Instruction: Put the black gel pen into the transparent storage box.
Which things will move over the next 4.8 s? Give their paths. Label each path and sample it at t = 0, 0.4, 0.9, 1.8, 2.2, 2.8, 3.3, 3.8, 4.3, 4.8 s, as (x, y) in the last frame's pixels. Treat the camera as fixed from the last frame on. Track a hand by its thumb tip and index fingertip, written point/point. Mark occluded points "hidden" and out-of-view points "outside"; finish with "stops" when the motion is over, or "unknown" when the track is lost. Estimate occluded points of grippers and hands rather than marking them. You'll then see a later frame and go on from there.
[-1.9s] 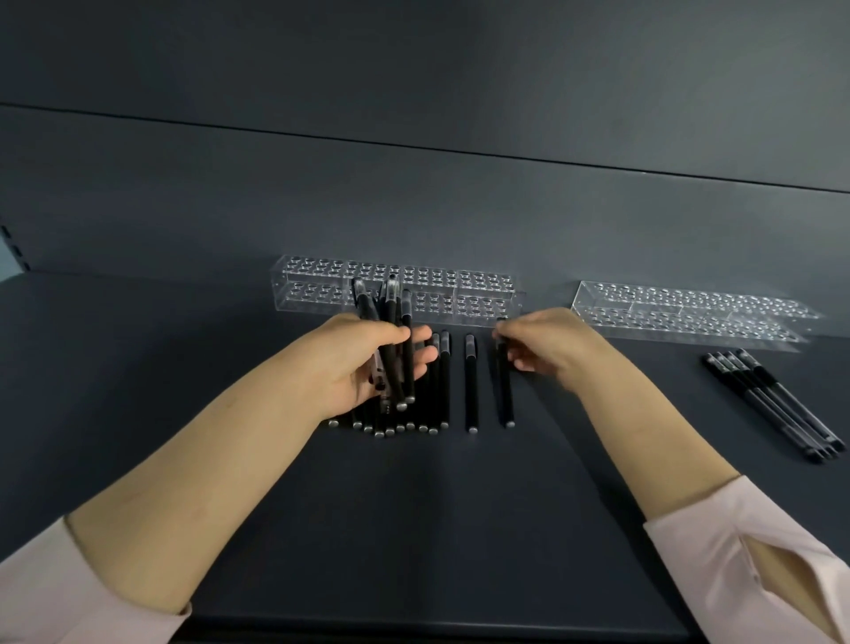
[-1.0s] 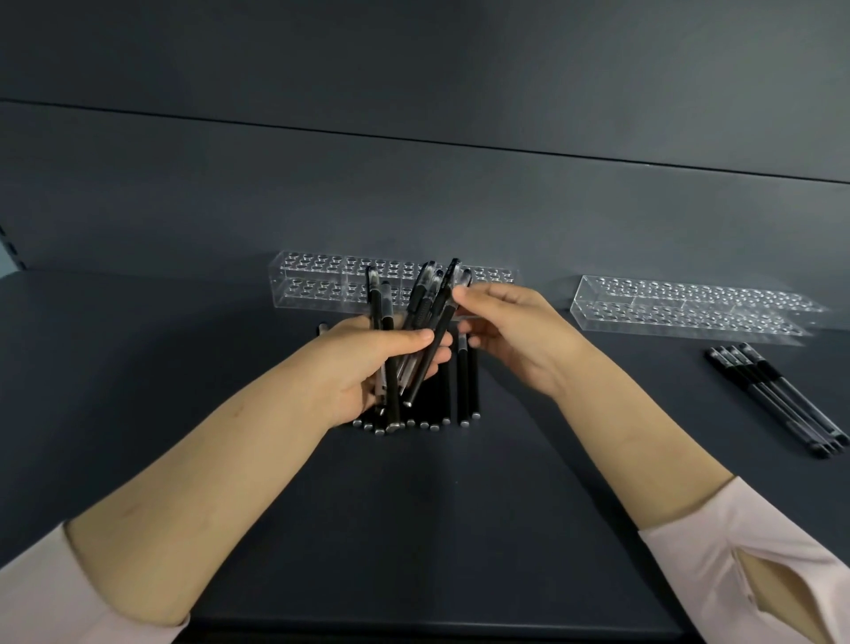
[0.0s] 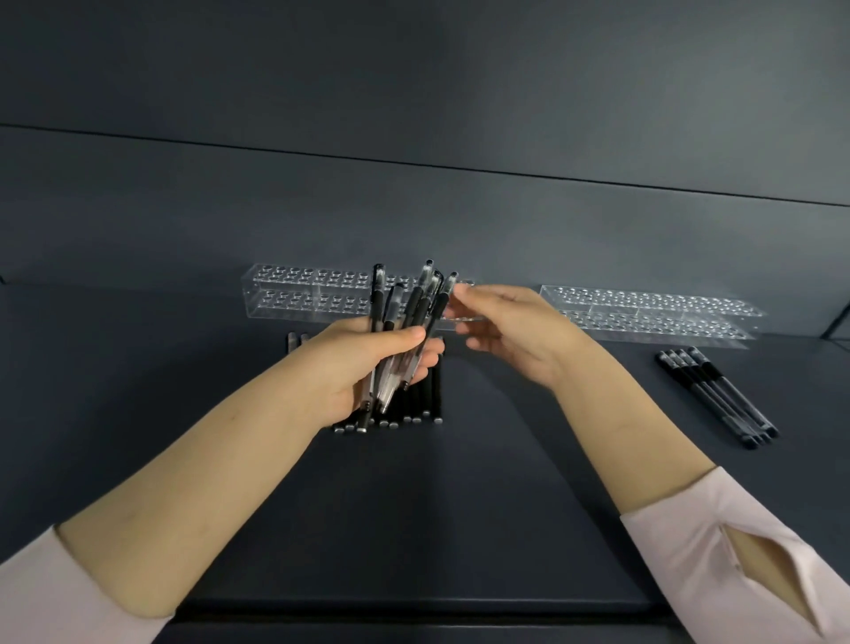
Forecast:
bunch of black gel pens: (398, 340) (548, 340) (667, 352) (711, 370) (679, 368) (680, 374) (671, 367) (699, 373) hidden hidden
clear-barrel gel pen: (430, 329) (629, 318) (762, 391) (780, 392) (780, 392) (780, 392) (780, 392) (780, 392) hidden hidden
clear-barrel gel pen: hidden hidden (722, 349) (786, 363) (783, 367) (766, 395) (766, 395) (766, 395) hidden hidden
clear-barrel gel pen: hidden hidden hidden (767, 367) (743, 357) (748, 362) (788, 373) (781, 395) hidden hidden
black gel pen: hidden hidden hidden hidden (714, 378) (712, 384) (707, 379) (737, 378) (584, 347) (450, 385)
clear-barrel gel pen: hidden hidden hidden hidden hidden hidden hidden (695, 366) (506, 335) (268, 355)
left hand: (427, 334)/(437, 335) (581, 327)/(587, 333) (698, 342)/(692, 343) (753, 362)/(742, 362) (708, 348)/(704, 358) (714, 358)/(710, 366) (693, 341)/(702, 364) (717, 363)/(722, 365) (519, 322)/(521, 325) (288, 335)/(284, 344)
right hand: (456, 293)/(451, 300) (638, 284)/(647, 282) (736, 363)/(740, 355) (736, 322)/(733, 323) (738, 323)/(736, 324) (717, 329)/(711, 343) (735, 324)/(734, 331) (717, 330)/(714, 342) (586, 292)/(587, 294) (445, 331)/(441, 334)

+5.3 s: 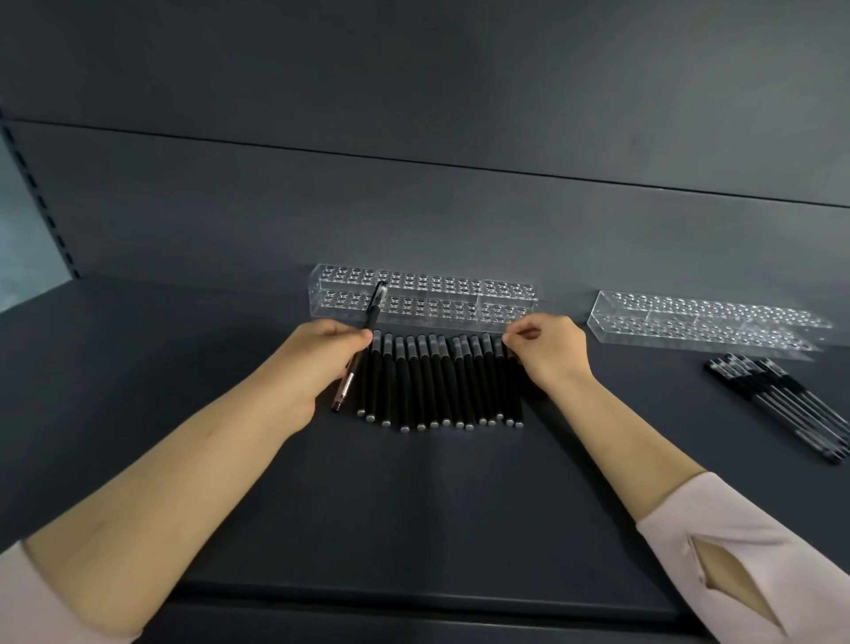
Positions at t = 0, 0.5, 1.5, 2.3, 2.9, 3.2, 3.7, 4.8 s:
clear-barrel gel pen: (360, 348) (421, 345) (808, 408) hidden hidden hidden hidden hidden
left hand: (371, 334)/(368, 340) (438, 334)/(443, 337) (746, 403)/(704, 371) outside outside outside outside outside
right hand: (510, 334)/(506, 332) (507, 303)/(500, 310) (790, 364)/(798, 370) outside outside outside outside outside

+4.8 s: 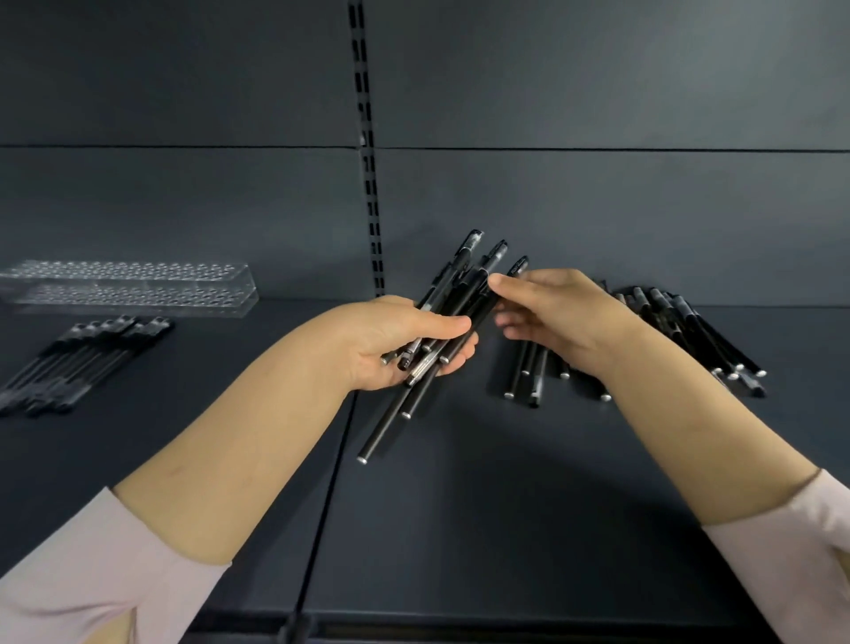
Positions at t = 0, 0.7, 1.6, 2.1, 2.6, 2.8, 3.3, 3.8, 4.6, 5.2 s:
bunch of black gel pens: (438, 323) (1, 316) outside outside outside outside outside outside outside outside
black gel pen: (485, 308) (127, 331) outside outside outside outside hidden hidden hidden hidden
black gel pen: (390, 414) outside outside outside outside outside outside outside outside outside
left hand: (472, 329)/(475, 334) (20, 310)/(53, 318) outside outside outside outside outside outside outside outside
right hand: (488, 277)/(490, 295) (140, 300)/(161, 289) outside outside outside outside outside (27, 346)/(71, 321) outside outside

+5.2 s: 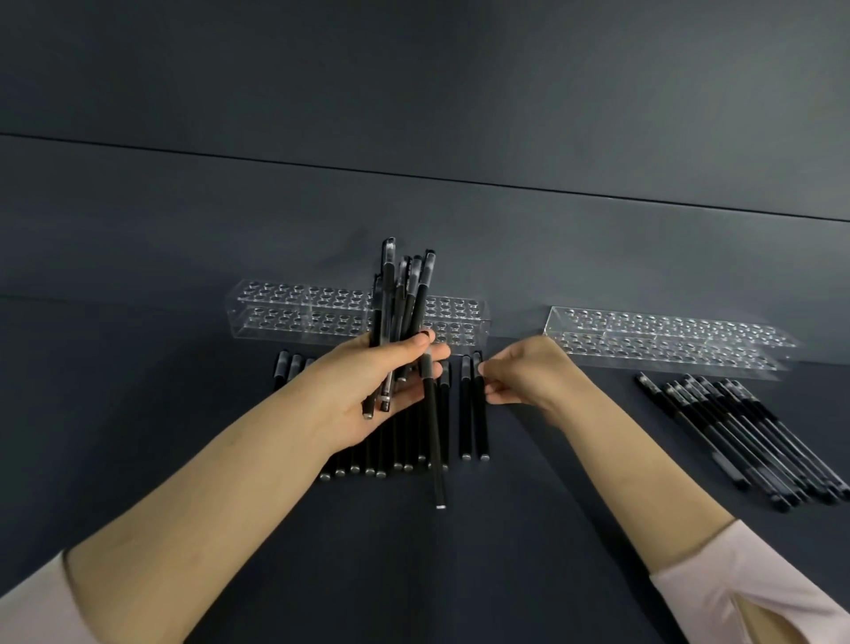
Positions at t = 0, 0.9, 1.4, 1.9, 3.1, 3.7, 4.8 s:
bunch of black gel pens: (400, 335) (365, 329) (392, 341) (420, 356) (413, 368) (410, 363) (627, 381)
black gel pen: (433, 432) (482, 379) (478, 409) (479, 414) hidden hidden hidden
black gel pen: hidden hidden (419, 336) (470, 356) (489, 405) (489, 405) hidden
black gel pen: hidden hidden (378, 306) (424, 313) (531, 373) (498, 406) (497, 402)
clear-barrel gel pen: hidden hidden hidden hidden (423, 374) (435, 368) (725, 432)
black gel pen: hidden hidden hidden hidden hidden (411, 366) (659, 385)
clear-barrel gel pen: hidden hidden hidden hidden hidden (409, 328) (635, 352)
black gel pen: hidden hidden hidden hidden hidden (382, 365) (600, 389)
left hand: (432, 340)/(439, 339) (402, 331)/(408, 330) (418, 351)/(427, 352) (448, 371)/(457, 370) (437, 366)/(451, 368) (433, 372)/(442, 360) (645, 386)/(658, 384)
right hand: (483, 368)/(484, 374) (469, 375)/(471, 364) (469, 374)/(479, 371) (484, 328)/(489, 326) (525, 324)/(517, 339) (497, 356)/(495, 357) (698, 393)/(698, 386)

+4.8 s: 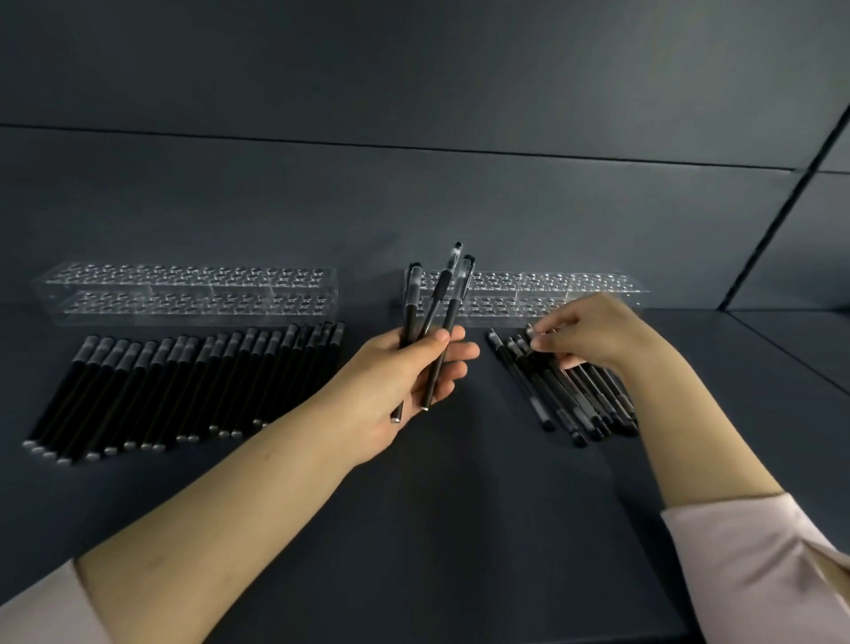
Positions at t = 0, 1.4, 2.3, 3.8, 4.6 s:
bunch of black gel pens: (432, 332) (254, 316) hidden hidden hidden
black gel pen: (448, 332) (365, 377) (308, 398) hidden hidden
clear-barrel gel pen: (437, 303) (268, 299) (336, 319) (553, 376) hidden
black gel pen: (405, 343) (237, 322) (274, 316) (345, 365) hidden
left hand: (445, 335)/(464, 333) (266, 301)/(293, 308) (304, 308)/(325, 332) (348, 351)/(350, 347) (479, 353)/(479, 322)
right hand: (533, 342)/(535, 336) (360, 327)/(369, 327) (351, 283)/(352, 281) (535, 353)/(543, 349) (658, 384)/(674, 346)

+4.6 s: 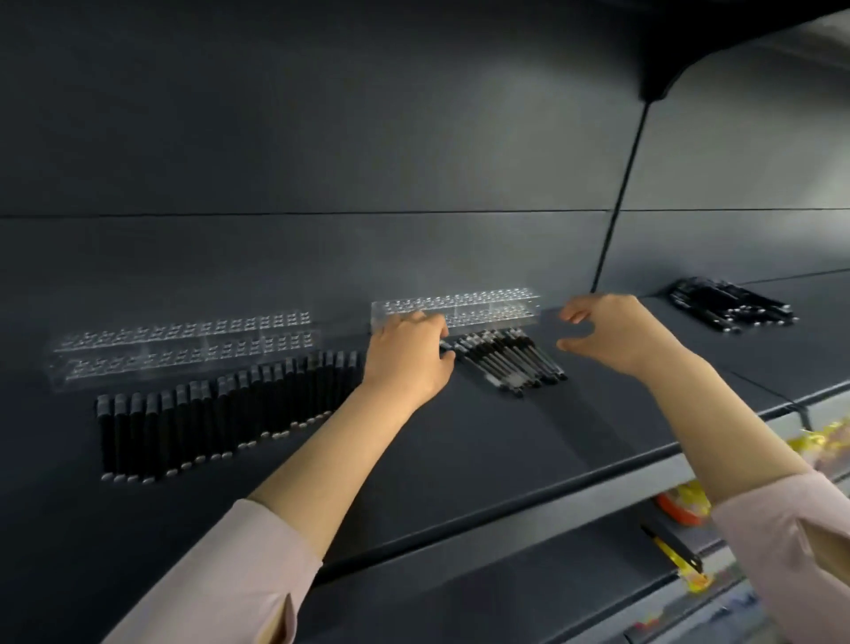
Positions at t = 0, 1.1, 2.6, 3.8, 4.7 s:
bunch of black gel pens: hidden (750, 303) (738, 294) (747, 301) (552, 330)
left hand: (452, 343)/(446, 325) (741, 325)/(716, 314) (723, 301)/(709, 305) (742, 299)/(737, 311) (542, 324)/(532, 327)
right hand: (559, 342)/(563, 320) (805, 326)/(795, 304) (761, 309)/(723, 290) (714, 279)/(708, 285) (526, 292)/(529, 292)

